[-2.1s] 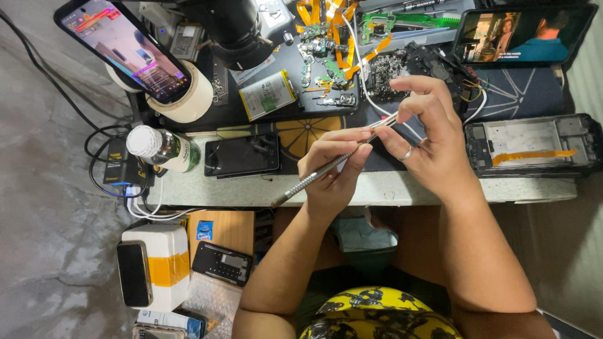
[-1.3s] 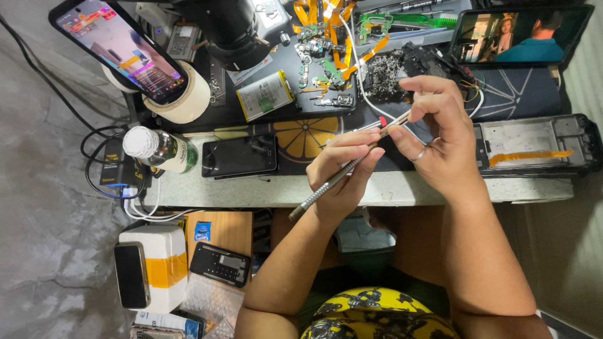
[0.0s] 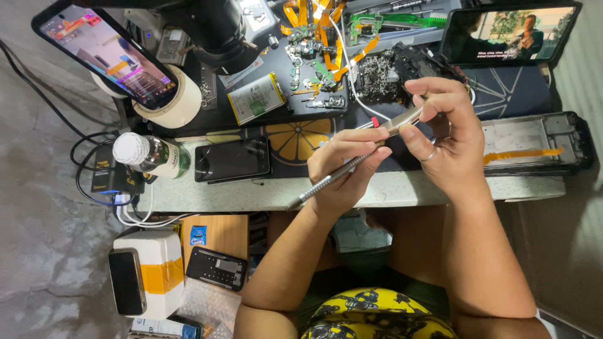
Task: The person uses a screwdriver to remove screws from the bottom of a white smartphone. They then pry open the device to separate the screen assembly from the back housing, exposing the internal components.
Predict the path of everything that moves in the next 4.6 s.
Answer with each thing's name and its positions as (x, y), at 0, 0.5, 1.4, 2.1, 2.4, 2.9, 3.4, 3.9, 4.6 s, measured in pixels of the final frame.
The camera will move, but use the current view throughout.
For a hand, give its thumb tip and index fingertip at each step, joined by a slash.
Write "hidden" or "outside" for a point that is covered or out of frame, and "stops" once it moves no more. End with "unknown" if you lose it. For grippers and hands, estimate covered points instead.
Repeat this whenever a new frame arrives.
white smartphone: (401, 121) (404, 120) (412, 119) stops
silver metal pry tool: (331, 178) (354, 208) (331, 150) (366, 202) (347, 174) (340, 148) (344, 165) (367, 203) (338, 162)
left hand: (388, 153)/(371, 146) (400, 154)/(383, 154) (395, 144)/(380, 135) (402, 150)/(392, 151) (400, 147)/(384, 142) (393, 142)/(381, 135) (397, 146)/(384, 139) (397, 148)/(388, 149) (389, 145)/(375, 139)
right hand: (400, 130)/(425, 118) (402, 129)/(427, 118) (412, 126)/(436, 116) (425, 118)/(450, 111) (425, 118)/(451, 111) (411, 126)/(448, 113) (412, 125)/(449, 114) (415, 118)/(451, 110) (415, 121)/(450, 110)

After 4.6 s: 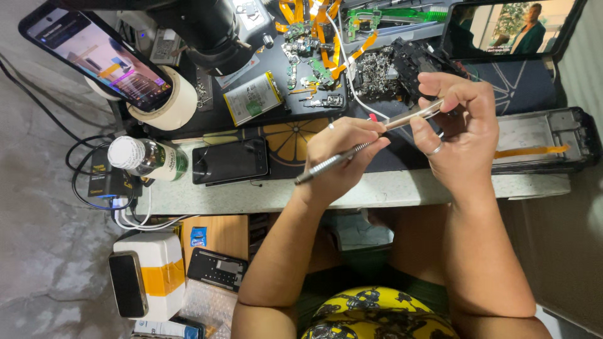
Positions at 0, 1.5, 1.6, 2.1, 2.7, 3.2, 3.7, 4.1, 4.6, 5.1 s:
white smartphone: (412, 117) (411, 117) (411, 117) (408, 120) (408, 115) (409, 118) (406, 116) (406, 117) (393, 135) (379, 147)
silver metal pry tool: (334, 161) (336, 163) (335, 154) (326, 136) (359, 197) (323, 146) (327, 189) (333, 189) (314, 189) (311, 174)
left hand: (385, 143)/(371, 137) (385, 143)/(370, 138) (384, 142)/(370, 136) (378, 142)/(368, 131) (387, 142)/(377, 145) (375, 140)/(362, 135) (372, 148)/(355, 148) (374, 148)/(359, 148) (356, 157)/(344, 158) (348, 160)/(335, 159)
right hand: (412, 118)/(447, 107) (414, 116)/(448, 107) (414, 117)/(448, 107) (410, 122)/(444, 110) (414, 116)/(448, 106) (412, 120)/(448, 107) (416, 114)/(451, 105) (417, 115)/(451, 105) (413, 129)/(440, 126) (403, 143)/(420, 141)

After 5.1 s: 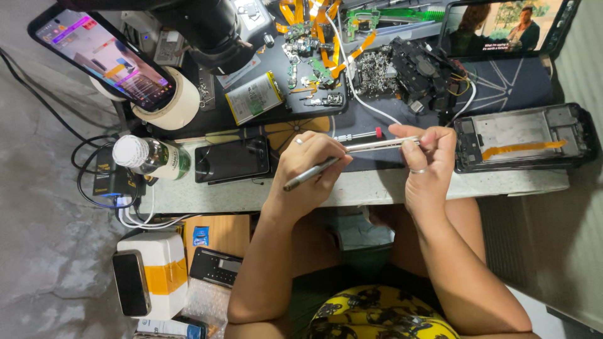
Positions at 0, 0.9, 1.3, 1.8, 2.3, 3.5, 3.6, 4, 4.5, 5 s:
silver metal pry tool: (313, 171) (317, 142) (316, 150) (307, 167) (311, 129) (294, 193) (295, 192) (287, 147) (292, 137) (290, 161)
left hand: (350, 157)/(337, 157) (355, 150)/(343, 144) (353, 151)/(343, 144) (349, 155)/(336, 152) (347, 145)/(331, 127) (331, 165)/(321, 164) (331, 165)/(322, 164) (327, 150)/(317, 146) (328, 145)/(317, 140) (326, 154)/(316, 150)
right hand: (406, 141)/(424, 138) (371, 166)/(368, 148) (373, 164)/(367, 148) (373, 164)/(367, 148) (373, 164)/(368, 149) (374, 162)/(369, 148) (374, 162)/(369, 148) (373, 164)/(367, 148) (358, 166)/(355, 146) (351, 166)/(346, 149)

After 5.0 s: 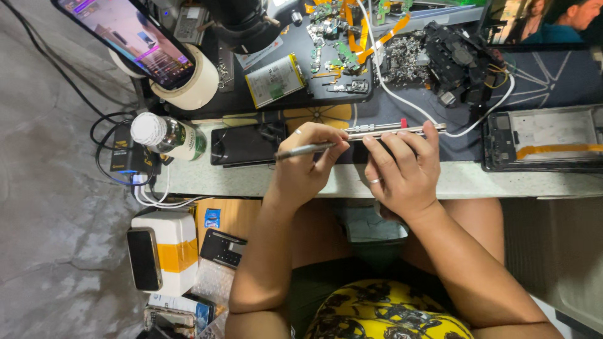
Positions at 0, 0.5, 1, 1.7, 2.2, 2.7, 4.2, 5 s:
silver metal pry tool: (308, 150) (292, 173) (290, 129) (326, 205) (301, 183) (299, 154) (300, 174) (301, 142)
left hand: (346, 143)/(336, 139) (333, 154)/(324, 151) (334, 139)/(321, 135) (337, 162)/(338, 158) (337, 155)/(330, 152) (333, 145)/(327, 142) (335, 151)/(328, 149) (337, 142)/(326, 139)

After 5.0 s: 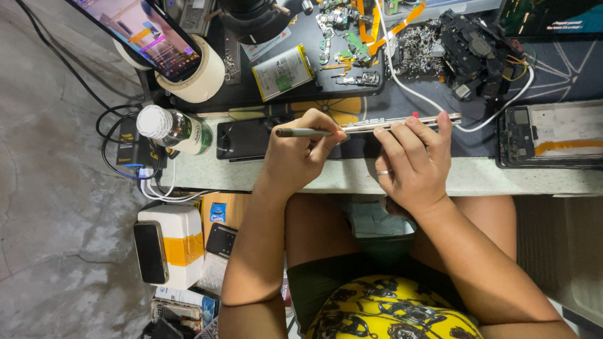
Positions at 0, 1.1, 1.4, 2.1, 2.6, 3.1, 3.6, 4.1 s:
silver metal pry tool: (306, 133) (313, 189) (294, 161) (288, 118) (291, 106) (292, 101) (294, 96) (289, 149)
left hand: (344, 133)/(332, 130) (339, 144)/(336, 146) (337, 140)/(330, 137) (337, 130)/(325, 126) (337, 127)/(324, 120) (339, 126)/(326, 119) (338, 124)/(325, 116) (335, 137)/(324, 134)

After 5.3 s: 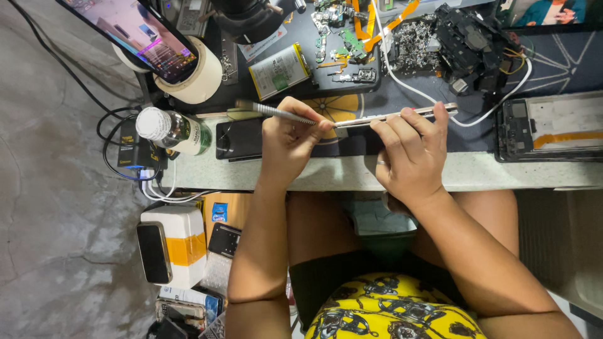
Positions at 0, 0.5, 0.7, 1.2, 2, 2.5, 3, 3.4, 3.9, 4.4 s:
white smartphone: (394, 117) (397, 114) (399, 112) (398, 112) (401, 114) (399, 120) (399, 118) (418, 108) (414, 106) (396, 118)
silver metal pry tool: (281, 114) (324, 160) (364, 164) (365, 174) (368, 179) (360, 182) (323, 162) (322, 178) (306, 178) (303, 199)
left hand: (329, 123)/(315, 119) (327, 132)/(339, 118) (339, 136)/(360, 116) (344, 135)/(359, 116) (344, 136)/(359, 118) (345, 140)/(359, 125) (351, 128)/(348, 118) (361, 139)/(358, 132) (340, 145)/(362, 140) (357, 142)/(356, 128)
right hand: (389, 148)/(378, 124) (386, 147)/(378, 120) (383, 142)/(376, 118) (386, 147)/(379, 125) (441, 130)/(457, 111) (450, 119)/(460, 119) (441, 132)/(454, 116) (440, 115)/(489, 90) (387, 143)/(466, 75) (375, 158)/(442, 98)

